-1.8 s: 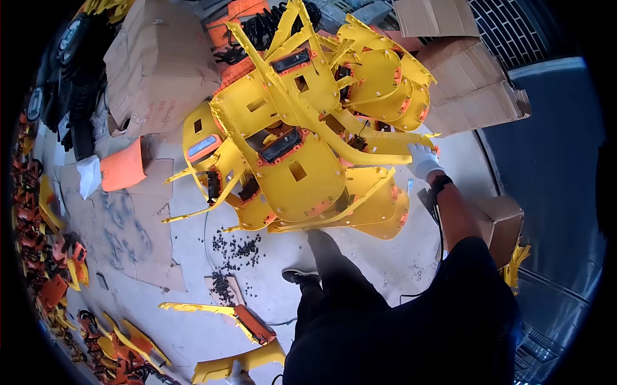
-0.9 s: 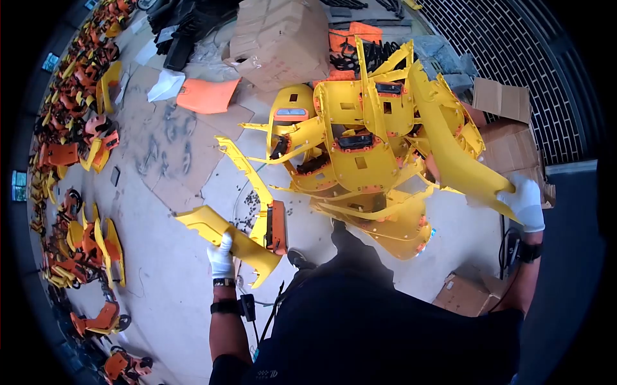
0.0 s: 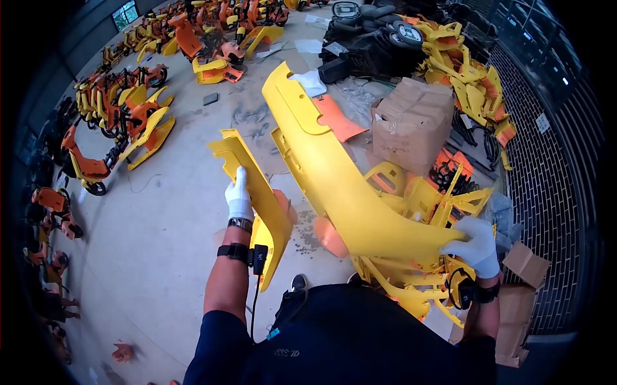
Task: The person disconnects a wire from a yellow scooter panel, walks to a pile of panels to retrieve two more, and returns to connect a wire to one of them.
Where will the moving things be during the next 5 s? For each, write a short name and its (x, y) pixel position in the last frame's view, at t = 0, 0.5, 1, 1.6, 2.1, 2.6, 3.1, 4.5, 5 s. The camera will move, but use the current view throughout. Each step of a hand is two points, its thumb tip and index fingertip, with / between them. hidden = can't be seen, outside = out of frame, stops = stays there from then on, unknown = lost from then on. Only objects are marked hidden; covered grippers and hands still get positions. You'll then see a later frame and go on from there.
yellow and orange rear body panel: (271, 218) (257, 261) (260, 264) (268, 211) (290, 284) (267, 248) (182, 253) hidden hidden
yellow front panel with headlight: (355, 207) (313, 253) (334, 236) (302, 249) (327, 248) (305, 192) (206, 202) (168, 270) (155, 256)
yellow front panel with headlight: (415, 247) (415, 247) (415, 247) (417, 244) (419, 251) (443, 221) (374, 205) (262, 199) (265, 201)
left hand: (242, 167)/(248, 171) (206, 194)/(234, 190) (245, 223)/(247, 212) (267, 230)/(262, 232) (266, 268)/(262, 268) (248, 221)/(238, 217) (169, 229)/(169, 222) (195, 223)/(195, 208) (200, 226)/(197, 207)
right hand: (444, 250)/(457, 238) (372, 265)/(386, 251) (371, 259)/(376, 247) (407, 229)/(412, 231) (406, 241)/(408, 232) (458, 225)/(458, 225) (382, 190)/(396, 193) (286, 189)/(285, 171) (303, 194)/(306, 182)

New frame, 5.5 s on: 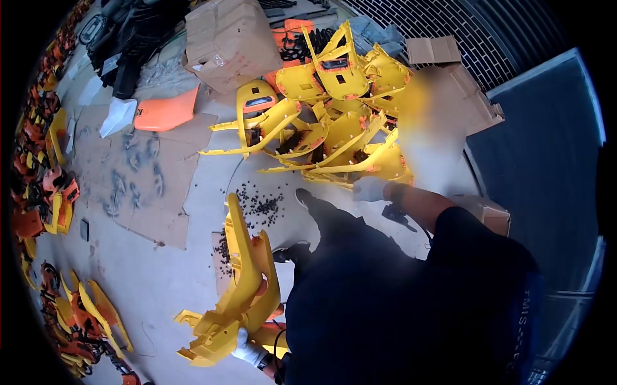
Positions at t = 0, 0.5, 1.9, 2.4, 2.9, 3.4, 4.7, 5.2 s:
yellow and orange rear body panel: (270, 337) hidden hidden (151, 233) (90, 259) (94, 297) (63, 308) (52, 311)
yellow front panel with headlight: (266, 294) (283, 280) (238, 263) (166, 185) (87, 200) (83, 264) (59, 298) (48, 294)
yellow front panel with headlight: (241, 279) (260, 271) (220, 271) (155, 190) (78, 204) (77, 267) (59, 304) (48, 300)
yellow front panel with headlight: (303, 141) (303, 141) (272, 126) (268, 125) (239, 120) (133, 145) (53, 207) (42, 229)
left hand: (242, 332)/(224, 322) (257, 315)/(245, 315) (194, 319)/(194, 323) (125, 240)/(123, 251) (75, 252)/(76, 257) (82, 292)/(85, 298) (63, 322)/(67, 322) (52, 321)/(53, 320)
right hand: (356, 201)/(358, 196) (374, 169)/(376, 170) (280, 129)/(277, 127) (272, 117)/(276, 116) (247, 106)/(250, 103) (131, 141)/(142, 131) (51, 202)/(53, 194) (40, 225)/(41, 219)

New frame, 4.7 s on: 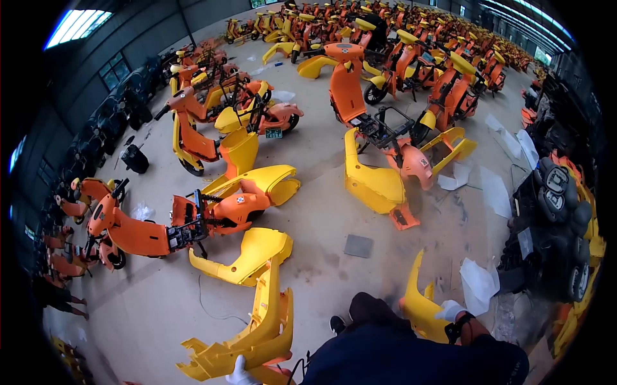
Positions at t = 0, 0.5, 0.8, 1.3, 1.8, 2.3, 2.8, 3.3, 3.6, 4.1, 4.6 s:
yellow and orange rear body panel: (270, 376) (235, 267) (241, 201) (247, 132) (263, 76) (270, 51) (264, 43) (275, 42) (281, 42) (289, 41) (281, 34)
yellow front panel with headlight: (280, 342) (267, 233) (267, 174) (266, 119) (278, 74) (285, 52) (278, 44) (291, 44) (296, 43) (305, 42) (292, 34)
yellow front panel with headlight: (262, 322) (253, 215) (257, 162) (260, 113) (274, 70) (283, 49) (278, 42) (292, 41) (298, 39) (308, 38) (295, 32)
yellow front panel with headlight: (424, 310) (383, 231) (355, 157) (331, 108) (330, 96) (338, 95) (328, 93) (330, 97) (331, 93) (324, 90) (313, 63)
left hand: (236, 356)/(238, 354) (210, 243)/(214, 242) (224, 179)/(218, 178) (239, 120)/(233, 121) (256, 70)/(252, 71) (265, 44)/(260, 47) (263, 39)/(261, 40) (276, 35)/(274, 35) (284, 33)/(282, 32) (297, 32)/(297, 31) (291, 32)/(292, 33)
right hand: (434, 319)/(441, 311) (396, 240)/(401, 235) (375, 169)/(380, 168) (344, 108)/(348, 107) (339, 94)/(342, 96) (342, 97)/(347, 101) (330, 90)/(336, 94) (330, 95)/(337, 99) (330, 91)/(336, 94) (320, 89)/(324, 92) (313, 64)/(317, 67)

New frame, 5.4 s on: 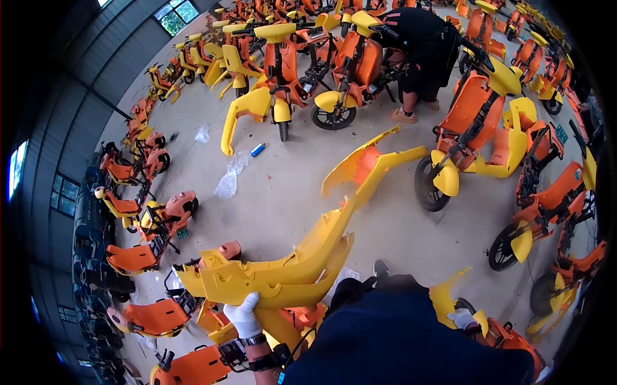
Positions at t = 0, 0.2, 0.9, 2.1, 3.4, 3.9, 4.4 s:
yellow and orange rear body panel: (280, 327) (271, 318) (219, 257) (231, 154) (371, 171) stops
yellow front panel with headlight: (316, 287) (286, 262) (219, 198) (244, 136) (399, 202) (382, 198) (382, 198)
yellow front panel with headlight: (304, 262) (275, 240) (213, 188) (260, 128) (385, 258) (309, 155) (309, 155)
yellow front panel with headlight: (443, 300) (438, 271) (310, 158) (258, 179) (303, 286) (310, 274) (280, 172)
left hand: (255, 293)/(244, 283) (227, 269)/(219, 262) (180, 196)/(178, 195) (229, 112)/(236, 110) (381, 241)/(391, 242) (360, 213)/(367, 210) (263, 145)/(277, 134)
right hand: (448, 317)/(451, 315) (443, 277)/(450, 273) (318, 158)/(327, 154) (242, 185)/(254, 191) (281, 292)/(284, 297) (290, 284)/(296, 290) (264, 186)/(274, 186)

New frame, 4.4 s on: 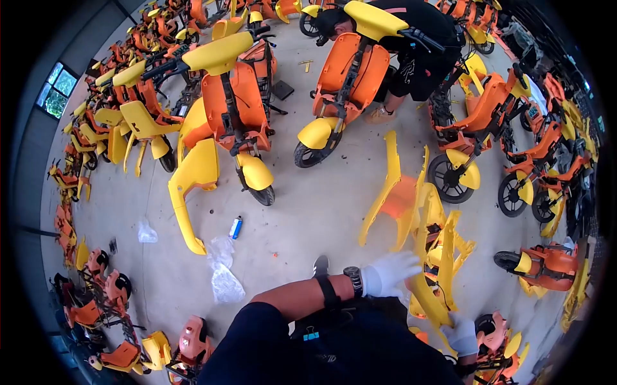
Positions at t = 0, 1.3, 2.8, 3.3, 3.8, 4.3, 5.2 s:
yellow front panel with headlight: (431, 298) (167, 216) (162, 141) (184, 136) (180, 130) (185, 159) (189, 142)
black scooter wire with connector: hidden hidden hidden hidden hidden (244, 103) (230, 102)
left hand: (400, 289)/(417, 265) (131, 217)/(146, 225) (204, 131)/(209, 132) (220, 128)/(222, 132) (223, 121)/(226, 128) (221, 121)/(223, 129) (226, 110)/(230, 114)
right hand: (442, 327)/(449, 317) (205, 158)/(214, 169) (171, 90)/(189, 109) (203, 90)/(213, 103) (196, 97)/(205, 104) (246, 105)/(246, 99) (230, 98)/(231, 103)

